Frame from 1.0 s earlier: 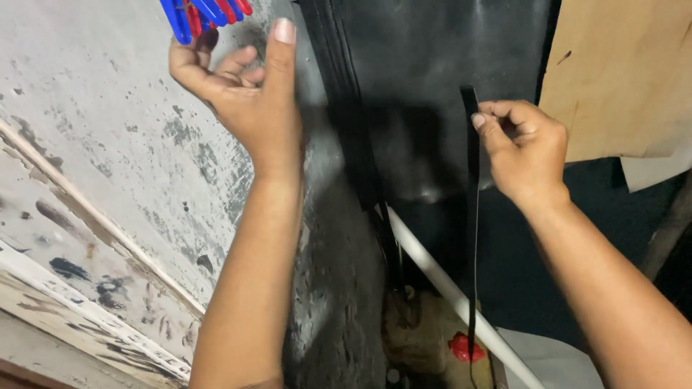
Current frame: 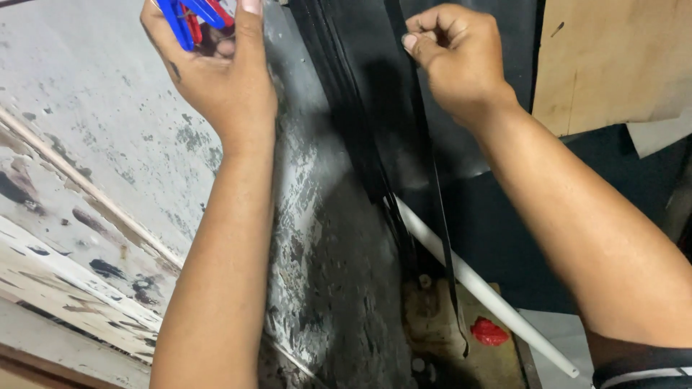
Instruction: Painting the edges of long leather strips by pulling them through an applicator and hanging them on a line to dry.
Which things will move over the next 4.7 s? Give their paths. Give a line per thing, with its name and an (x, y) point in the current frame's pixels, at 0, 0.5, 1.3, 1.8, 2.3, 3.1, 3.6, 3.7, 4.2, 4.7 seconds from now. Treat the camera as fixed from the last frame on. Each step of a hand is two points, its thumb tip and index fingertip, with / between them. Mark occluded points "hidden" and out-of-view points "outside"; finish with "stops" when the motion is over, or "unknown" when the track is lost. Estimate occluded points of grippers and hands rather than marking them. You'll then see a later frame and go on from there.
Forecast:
long black leather strip: (436, 178) (414, 180) (379, 174) (376, 171) (346, 181) (341, 179) (341, 177) stops
left hand: outside (202, 22)/outside outside/(167, 9) outside/(175, 0) outside outside outside outside outside outside
right hand: (408, 34)/(407, 35) (368, 20)/(383, 19) (310, 32)/(298, 21) (295, 21)/(281, 9) (307, 62)/(290, 54) (369, 195)/(355, 195) (379, 208)/(364, 209) (378, 208)/(361, 214) (381, 210)/(362, 222) (386, 214)/(370, 217)

